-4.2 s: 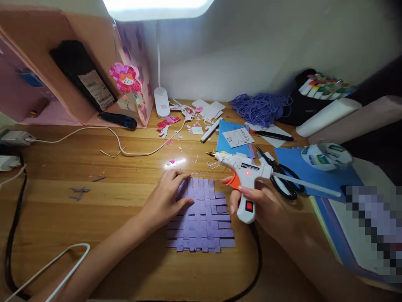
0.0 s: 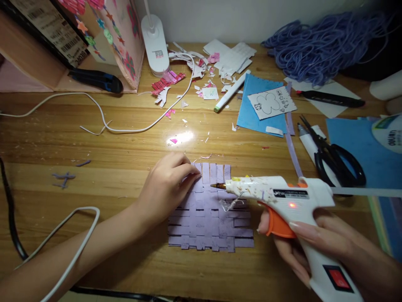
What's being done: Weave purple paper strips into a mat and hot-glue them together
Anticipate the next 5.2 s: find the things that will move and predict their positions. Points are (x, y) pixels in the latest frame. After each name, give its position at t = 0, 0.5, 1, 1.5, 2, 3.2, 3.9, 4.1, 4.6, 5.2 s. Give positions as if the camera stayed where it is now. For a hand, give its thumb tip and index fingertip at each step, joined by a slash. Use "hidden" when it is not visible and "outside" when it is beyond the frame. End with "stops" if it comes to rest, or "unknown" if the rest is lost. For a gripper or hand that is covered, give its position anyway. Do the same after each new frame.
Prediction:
white and orange hot glue gun: (292, 204) (311, 206) (336, 210) (295, 171) (299, 169) (290, 229) (285, 229) (286, 230) (290, 232) (302, 227)
woven purple paper mat: (210, 208) (212, 209) (217, 211) (216, 211) (215, 231) (207, 226) stops
left hand: (199, 174)/(200, 176) (216, 166)/(214, 166) (204, 186)/(213, 191) (206, 195)/(225, 171) (211, 195)/(221, 186) (197, 261)/(211, 237) (200, 258)/(211, 234) (199, 247)/(210, 226) (206, 202)/(207, 201) (207, 193)/(210, 192)

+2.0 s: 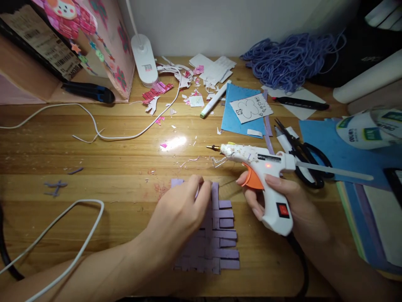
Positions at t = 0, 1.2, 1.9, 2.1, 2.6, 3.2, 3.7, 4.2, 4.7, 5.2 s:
white and orange hot glue gun: (268, 165) (269, 221) (265, 221) (265, 222) (268, 223) (278, 217) (286, 219) (302, 224) (311, 224) (312, 221)
left hand: (197, 194)/(207, 185) (185, 256)/(199, 234) (187, 252)/(198, 231) (186, 242)/(197, 223) (193, 201)/(195, 200) (194, 193)/(197, 192) (197, 200)/(200, 201) (211, 185)/(209, 184) (212, 203)/(210, 203) (219, 204)/(221, 185)
right hand: (260, 172)/(236, 182) (257, 232)/(254, 253) (251, 232)/(272, 263) (252, 232)/(265, 257) (252, 233)/(251, 245) (267, 226)/(256, 241) (276, 228)/(258, 239) (293, 232)/(276, 242) (299, 232)/(282, 235) (300, 228)/(276, 235)

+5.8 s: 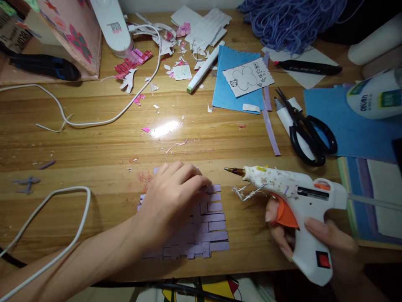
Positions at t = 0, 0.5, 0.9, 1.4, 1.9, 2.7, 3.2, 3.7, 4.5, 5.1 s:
white and orange hot glue gun: (310, 202) (306, 199) (305, 200) (283, 207) (261, 214) (239, 203) (319, 228) (359, 268) (357, 264) (339, 247)
woven purple paper mat: (185, 215) (184, 211) (186, 211) (181, 214) (176, 216) (174, 218) (161, 207) (165, 220) (157, 201) (158, 198)
left hand: (205, 189)/(208, 186) (208, 204)/(209, 203) (198, 169)/(203, 161) (160, 192)/(157, 171) (151, 190)/(150, 182) (144, 199)/(149, 199) (152, 180)/(147, 169) (143, 188)/(155, 179) outside/(179, 224) (179, 266)/(189, 212)

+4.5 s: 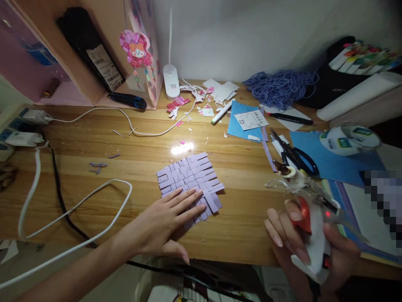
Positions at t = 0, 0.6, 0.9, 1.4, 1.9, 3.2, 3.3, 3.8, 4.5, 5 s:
white and orange hot glue gun: (315, 208) (309, 206) (299, 201) (286, 193) (285, 191) (297, 191) (298, 191) (322, 197) (285, 220) (273, 215)
woven purple paper mat: (190, 188) (191, 187) (191, 188) (193, 189) (189, 180) (198, 185) (197, 183) (210, 158) stops
left hand: (191, 264)/(206, 206) (205, 238)/(213, 199) (203, 245)/(217, 205) (186, 171)/(181, 148) (185, 160)/(181, 165) (188, 195)/(193, 191) (187, 196)/(192, 191) (209, 181)/(214, 182) (223, 184)/(220, 181) (224, 177)/(222, 179)
right hand: (322, 221)/(300, 220) (309, 220)/(292, 220) (301, 213)/(280, 214) (290, 199)/(272, 201) (288, 196)/(274, 200) (305, 203)/(291, 205) (305, 203)/(291, 205) (326, 209)/(309, 214) (273, 222)/(256, 222) (262, 217)/(250, 223)

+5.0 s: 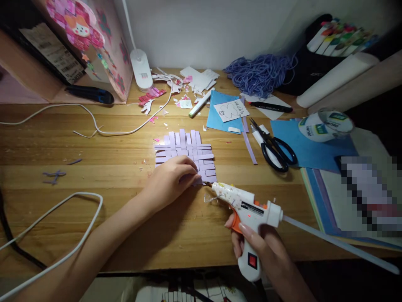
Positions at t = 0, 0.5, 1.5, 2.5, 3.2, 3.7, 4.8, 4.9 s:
white and orange hot glue gun: (249, 215) (242, 208) (245, 206) (263, 210) (235, 212) (224, 208) (226, 208) (228, 210)
left hand: (199, 176)/(198, 179) (199, 176)/(198, 178) (199, 183)/(200, 184) (189, 192)/(189, 184) (188, 177)/(189, 180) (187, 176)/(188, 180) (187, 182)/(190, 184) (187, 184)/(189, 186)
right hand: (237, 218)/(227, 224) (231, 213)/(229, 230) (234, 212)/(227, 219) (252, 214)/(236, 221) (223, 218)/(217, 229) (213, 214)/(211, 232) (216, 214)/(209, 220) (217, 215)/(210, 221)

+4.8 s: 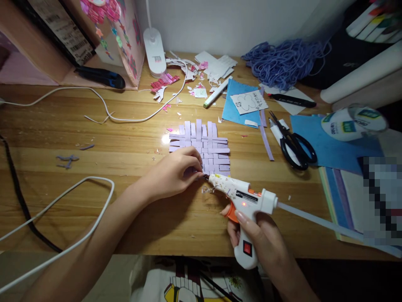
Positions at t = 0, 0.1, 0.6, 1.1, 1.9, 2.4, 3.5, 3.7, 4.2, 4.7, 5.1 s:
white and orange hot glue gun: (244, 202) (246, 204) (263, 208) (264, 212) (231, 200) (231, 202) (244, 208) (250, 208) (253, 210) (252, 207) (228, 209)
left hand: (202, 174)/(205, 176) (203, 176)/(204, 178) (203, 175)/(203, 178) (194, 182)/(195, 172) (192, 169)/(190, 172) (191, 170)/(191, 172) (191, 174)/(191, 176) (192, 179)/(191, 177) (191, 176)/(191, 177) (172, 176)/(173, 179) (176, 170)/(178, 177)
right hand: (234, 207)/(224, 213) (235, 208)/(224, 214) (250, 212)/(236, 216) (250, 214)/(236, 215) (220, 205)/(215, 218) (219, 207)/(218, 228) (232, 211)/(220, 216) (238, 212)/(223, 213) (240, 214)/(225, 215) (239, 211)/(223, 212) (215, 214)/(207, 222)

